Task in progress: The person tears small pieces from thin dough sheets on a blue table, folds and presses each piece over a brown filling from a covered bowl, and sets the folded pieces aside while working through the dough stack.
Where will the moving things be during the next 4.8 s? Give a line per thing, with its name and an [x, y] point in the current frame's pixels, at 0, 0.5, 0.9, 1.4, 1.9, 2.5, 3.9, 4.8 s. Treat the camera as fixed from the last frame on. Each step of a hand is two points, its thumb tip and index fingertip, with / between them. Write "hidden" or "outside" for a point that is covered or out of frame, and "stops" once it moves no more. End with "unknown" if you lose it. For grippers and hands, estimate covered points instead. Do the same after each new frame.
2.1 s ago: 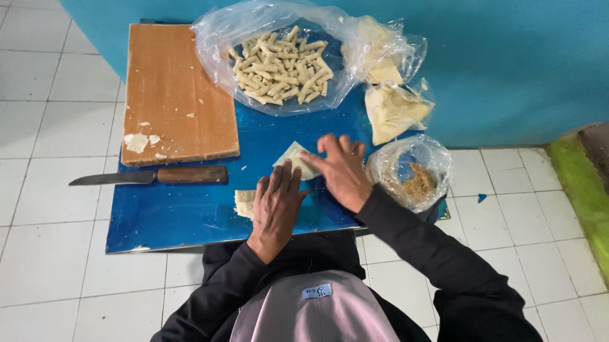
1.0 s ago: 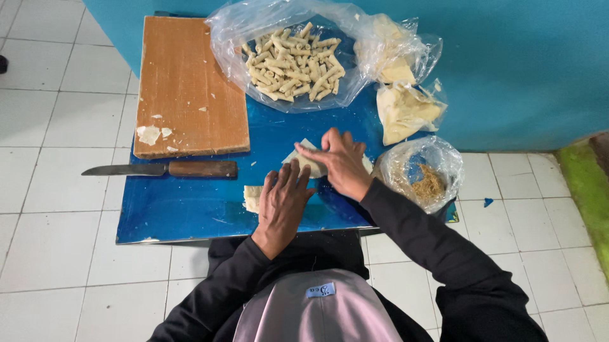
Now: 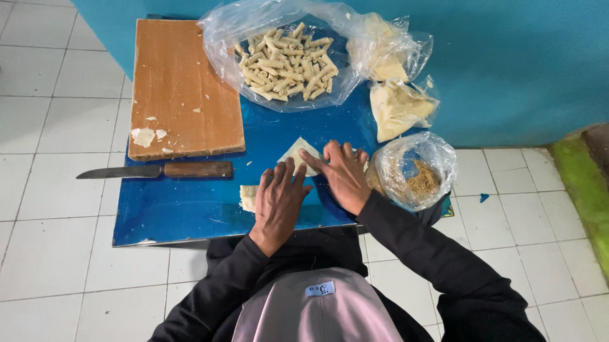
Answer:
left hand: [309, 189]/[302, 163] [291, 175]/[279, 164] [292, 172]/[290, 166] [284, 161]/[286, 156] [298, 162]/[296, 154] [299, 173]/[301, 161] [300, 163]/[304, 161] [298, 156]/[298, 154]
right hand: [331, 165]/[302, 151] [437, 167]/[421, 163] [420, 190]/[417, 190] [377, 161]/[377, 160] [320, 171]/[305, 162] [347, 176]/[328, 171] [309, 166]/[311, 160] [307, 160]/[310, 155]

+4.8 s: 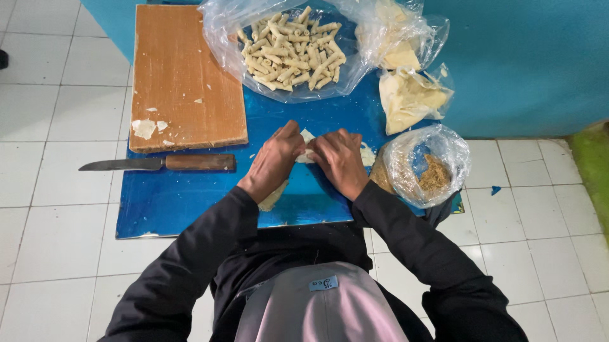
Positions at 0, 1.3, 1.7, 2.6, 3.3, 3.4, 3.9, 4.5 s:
thin dough wrapper piece: [305, 149] [321, 135] hidden hidden hidden hidden hidden hidden
left hand: [300, 150]/[300, 148] [289, 155]/[281, 143] [292, 156]/[286, 148] [300, 148]/[296, 137] [307, 164]/[308, 141] [306, 161]/[308, 141] [305, 154]/[308, 145] [307, 149]/[307, 148]
right hand: [309, 154]/[313, 148] [322, 132]/[320, 128] [427, 148]/[425, 153] [320, 145]/[326, 146] [344, 169]/[321, 148] [346, 172]/[327, 153] [334, 166]/[326, 148] [317, 146]/[320, 144]

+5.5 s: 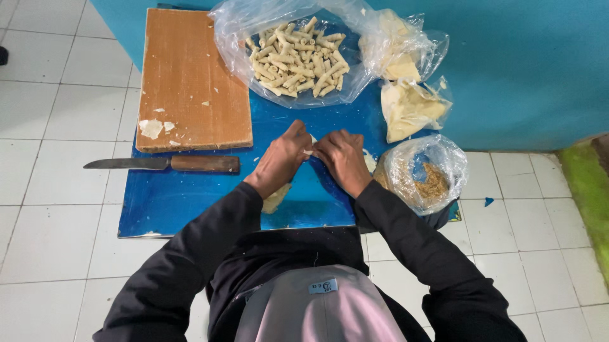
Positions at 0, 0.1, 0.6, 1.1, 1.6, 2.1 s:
thin dough wrapper piece: [310, 149] [312, 147] [310, 143] [307, 133] [306, 131] hidden
small stack of dough sheets: [276, 199] [276, 199] [276, 199] [276, 199] [276, 199] [271, 186]
left hand: [306, 156]/[306, 148] [306, 154]/[306, 146] [302, 148]/[304, 141] [274, 163]/[275, 152] [250, 195]/[238, 180] [266, 176]/[263, 171]
right hand: [313, 153]/[316, 149] [315, 151]/[317, 147] [318, 150]/[312, 143] [332, 142]/[308, 126] [313, 131]/[305, 124] [276, 188]/[270, 164]

